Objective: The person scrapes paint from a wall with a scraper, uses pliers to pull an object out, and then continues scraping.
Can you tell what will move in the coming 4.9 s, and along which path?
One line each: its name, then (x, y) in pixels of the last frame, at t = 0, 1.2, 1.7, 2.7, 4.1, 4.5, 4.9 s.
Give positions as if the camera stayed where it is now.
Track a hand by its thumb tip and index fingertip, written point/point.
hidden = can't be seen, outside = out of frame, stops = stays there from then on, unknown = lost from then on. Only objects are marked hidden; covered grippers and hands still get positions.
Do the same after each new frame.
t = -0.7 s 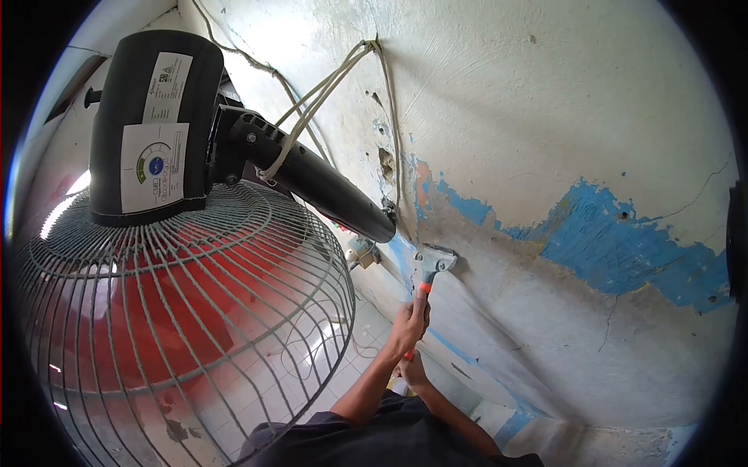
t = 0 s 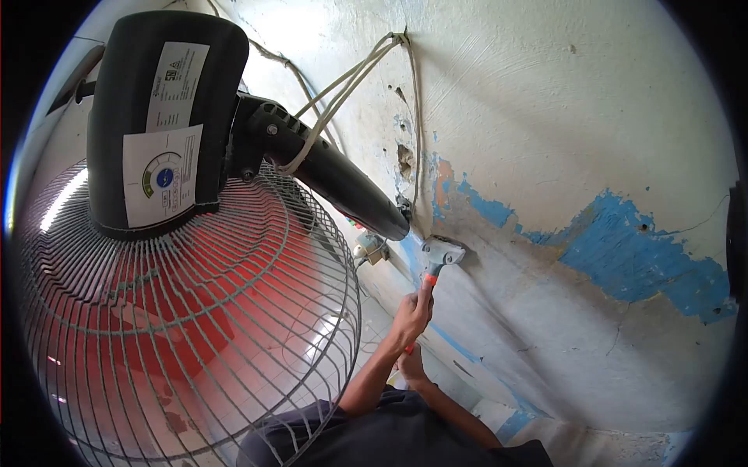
paint scraper with orange and grey handle: (434, 267) (432, 263) (437, 262) (438, 249) (431, 274) (431, 274) (434, 279)
left hand: (426, 280)/(426, 310) (425, 273)/(425, 305) (429, 275)/(427, 307) (432, 261)/(428, 297) (426, 283)/(426, 316) stops
right hand: (394, 343)/(395, 355) (395, 340)/(394, 349) (397, 336)/(396, 344) (395, 330)/(394, 339) (399, 346)/(402, 358) stops

